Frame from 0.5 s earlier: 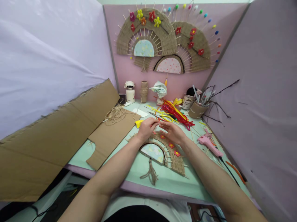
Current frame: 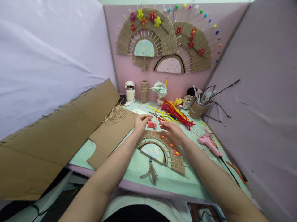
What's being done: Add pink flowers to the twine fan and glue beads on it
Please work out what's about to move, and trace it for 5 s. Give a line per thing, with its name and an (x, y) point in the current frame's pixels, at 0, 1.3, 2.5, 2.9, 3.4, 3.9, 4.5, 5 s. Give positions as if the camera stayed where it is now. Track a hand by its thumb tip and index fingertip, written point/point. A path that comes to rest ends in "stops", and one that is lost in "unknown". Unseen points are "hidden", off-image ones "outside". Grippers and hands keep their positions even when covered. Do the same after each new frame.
left hand: (152, 116)/(152, 116) (140, 117)/(152, 114) (139, 118)/(154, 117) (143, 120)/(153, 119) (142, 119)/(156, 118) (140, 118)/(153, 116) (143, 118)/(157, 118) (140, 117)/(154, 117)
right hand: (163, 124)/(162, 124) (157, 133)/(154, 123) (151, 140)/(148, 127) (152, 139)/(150, 125) (151, 141)/(148, 128) (152, 140)/(149, 129) stops

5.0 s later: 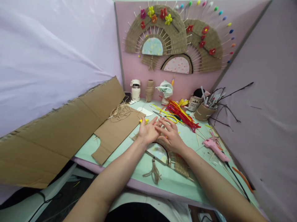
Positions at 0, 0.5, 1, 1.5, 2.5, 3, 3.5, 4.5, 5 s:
left hand: (145, 116)/(159, 116) (149, 117)/(161, 119) (151, 117)/(164, 119) (143, 114)/(149, 114) (148, 118)/(150, 118) (152, 125)/(154, 125) (157, 134)/(160, 133) stops
right hand: (157, 137)/(154, 128) (161, 131)/(156, 126) (161, 130)/(158, 129) (163, 128)/(162, 128) (157, 133)/(156, 133) (158, 133)/(156, 133) (165, 130)/(159, 130) stops

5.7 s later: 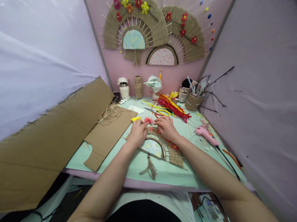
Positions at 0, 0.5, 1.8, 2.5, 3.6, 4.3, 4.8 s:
pink clay in plastic wrap: (148, 120) (150, 120) (154, 119) (155, 119) (148, 119) stops
left hand: (145, 127)/(150, 123) (151, 122)/(150, 120) (154, 120)/(153, 119) (154, 120)/(152, 118) (154, 115)/(154, 113) stops
right hand: (158, 124)/(153, 125) (160, 121)/(156, 120) (159, 120)/(157, 120) (159, 122)/(161, 124) (159, 119)/(156, 119) stops

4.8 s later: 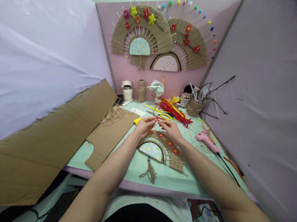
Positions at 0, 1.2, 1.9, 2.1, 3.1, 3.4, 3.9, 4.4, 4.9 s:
left hand: (157, 121)/(155, 119) (158, 118)/(159, 123) (158, 122)/(158, 124) (159, 123)/(158, 124) (147, 115)/(146, 115) (143, 116)/(142, 119) (149, 119)/(149, 120) (149, 118)/(148, 120) (146, 118)/(147, 118)

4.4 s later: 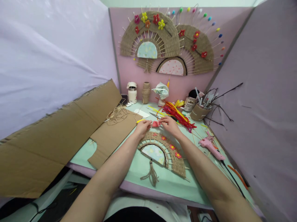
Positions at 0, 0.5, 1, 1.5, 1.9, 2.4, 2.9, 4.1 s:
left hand: (153, 121)/(152, 122) (150, 120)/(151, 120) (141, 115)/(153, 113) (141, 113)/(157, 115) (141, 114)/(157, 116) (143, 116)/(157, 117) (142, 115)/(156, 117) (140, 114)/(155, 114)
right hand: (163, 123)/(158, 123) (164, 124)/(159, 124) (153, 131)/(151, 123) (152, 133)/(149, 123) (151, 134)/(148, 125) (151, 135)/(147, 124) (152, 133)/(149, 125) (155, 130)/(151, 126)

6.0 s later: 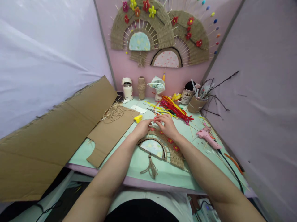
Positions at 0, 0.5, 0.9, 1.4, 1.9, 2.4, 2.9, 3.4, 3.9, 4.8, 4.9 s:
small pink clay piece: (154, 120) (154, 120) (154, 122) (153, 127) stops
right hand: (156, 121)/(154, 121) (155, 122)/(153, 123) (157, 124)/(153, 123) (154, 127)/(152, 128) (157, 127)/(151, 128) (156, 127)/(151, 128) (155, 127)/(154, 128) (158, 127)/(152, 129) stops

